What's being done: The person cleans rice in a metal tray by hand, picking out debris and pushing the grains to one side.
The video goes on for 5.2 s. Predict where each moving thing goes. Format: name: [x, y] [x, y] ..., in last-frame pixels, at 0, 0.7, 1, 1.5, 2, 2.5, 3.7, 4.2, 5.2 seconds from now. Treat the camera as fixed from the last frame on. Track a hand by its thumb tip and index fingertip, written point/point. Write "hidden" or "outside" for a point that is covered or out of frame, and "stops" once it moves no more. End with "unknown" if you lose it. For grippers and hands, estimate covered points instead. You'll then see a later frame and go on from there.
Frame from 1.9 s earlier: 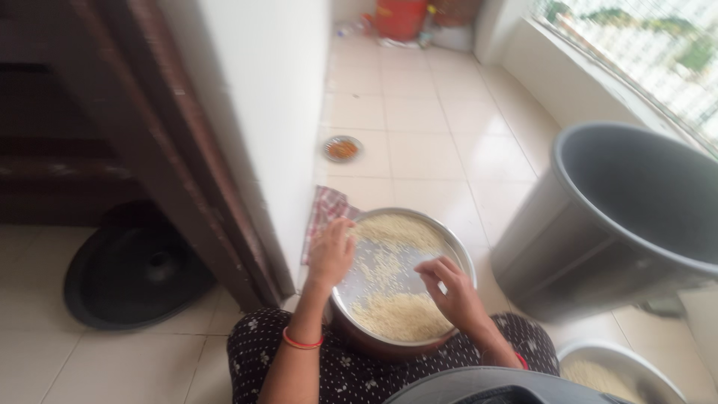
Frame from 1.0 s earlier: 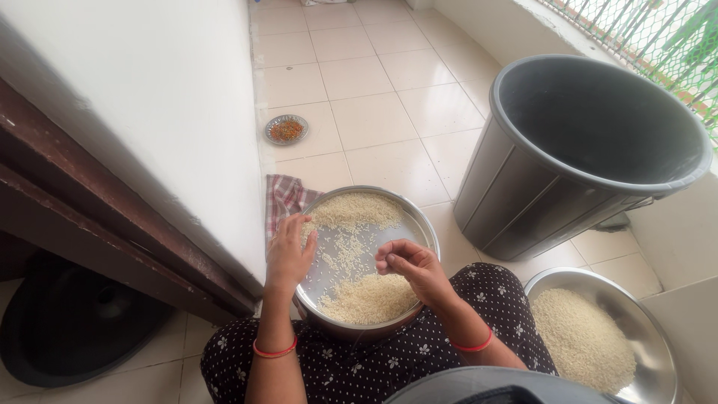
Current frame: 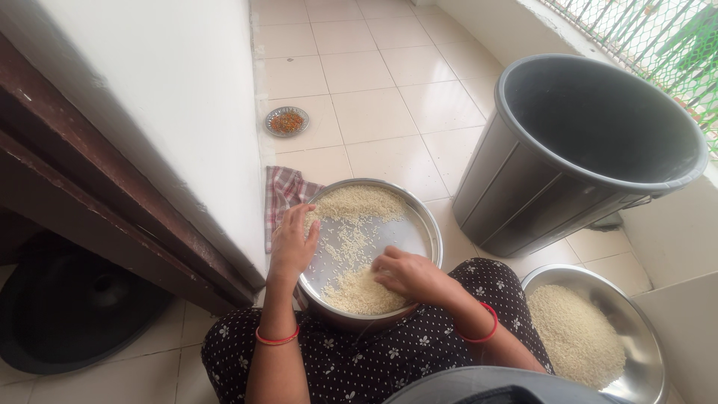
right hand: [377, 280]/[377, 273] [401, 217]/[389, 217] [391, 234]/[387, 231] [383, 249]/[381, 246] [381, 247]/[375, 244] [395, 246]/[384, 246] [388, 250]/[383, 246] [378, 254]/[378, 245] [396, 227]/[375, 220]

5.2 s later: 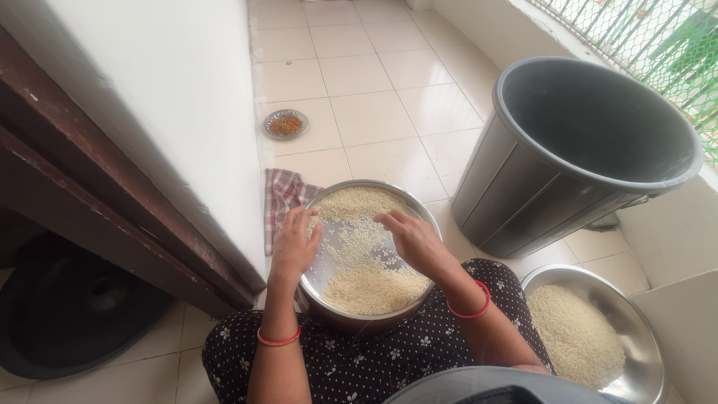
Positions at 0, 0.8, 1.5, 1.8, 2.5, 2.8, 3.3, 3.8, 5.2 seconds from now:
left hand: [321, 224]/[315, 212] [321, 224]/[315, 212] [321, 225]/[314, 212] [321, 225]/[315, 212] [314, 216]/[309, 203] [309, 217]/[308, 200] [313, 219]/[309, 206] [315, 228]/[324, 211] [319, 238]/[332, 232]
right hand: [398, 226]/[376, 220] [391, 258]/[391, 265] [374, 254]/[355, 230] [359, 262]/[353, 267] [338, 257]/[323, 254] [340, 224]/[325, 213] [431, 225]/[425, 208] [440, 236]/[435, 219] [440, 237]/[430, 230]

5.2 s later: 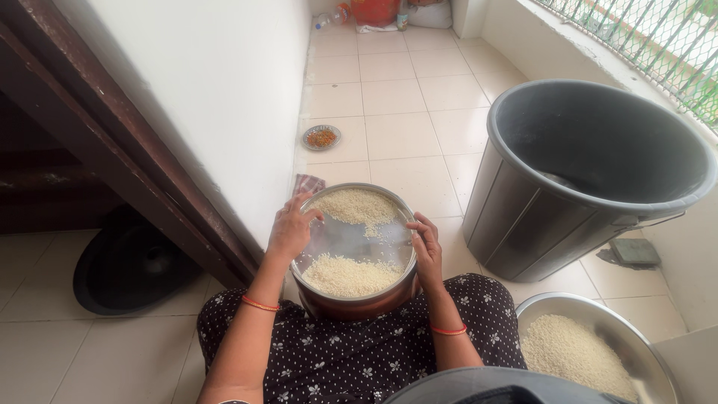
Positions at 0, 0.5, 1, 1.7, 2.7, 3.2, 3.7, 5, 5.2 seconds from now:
left hand: [307, 225]/[319, 220] [318, 222]/[323, 223] [322, 229]/[323, 228] [325, 203]/[322, 209] [293, 218]/[298, 201] [289, 213]/[298, 199] [291, 213]/[299, 199] stops
right hand: [415, 236]/[406, 228] [415, 235]/[406, 228] [415, 235]/[406, 227] [415, 236]/[406, 229] [375, 237]/[364, 223] [312, 224]/[303, 225] [319, 222]/[314, 227] [295, 233]/[292, 224] [320, 217]/[314, 211]

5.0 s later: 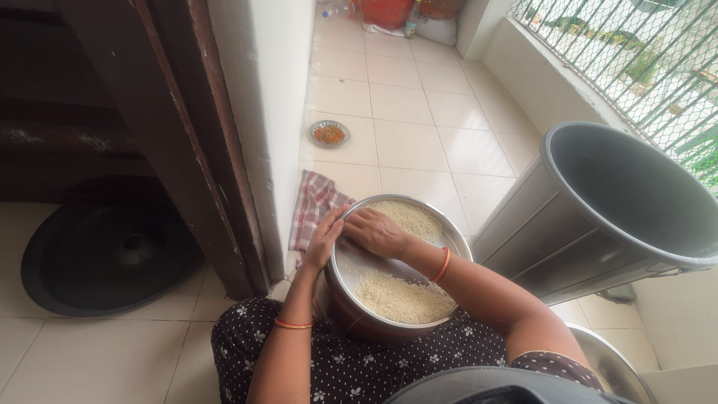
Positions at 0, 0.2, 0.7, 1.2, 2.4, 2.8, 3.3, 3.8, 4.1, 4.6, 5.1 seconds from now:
left hand: [341, 221]/[348, 207] [342, 222]/[348, 207] [342, 229]/[346, 205] stops
right hand: [346, 242]/[344, 231] [369, 226]/[364, 219] [425, 245]/[424, 248] [432, 223]/[417, 220] [415, 215]/[404, 217] [434, 234]/[428, 233] [443, 262]/[441, 260] [432, 298]/[428, 289] [422, 283]/[420, 283] [411, 232]/[398, 228] [409, 236]/[402, 236]

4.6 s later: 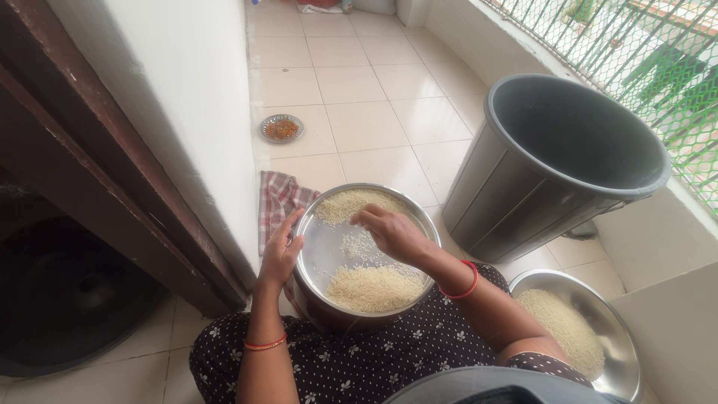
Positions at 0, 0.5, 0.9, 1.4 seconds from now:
right hand: [366, 225]/[352, 224] [365, 229]/[359, 231] [369, 239]/[366, 238] [385, 236]/[364, 232]

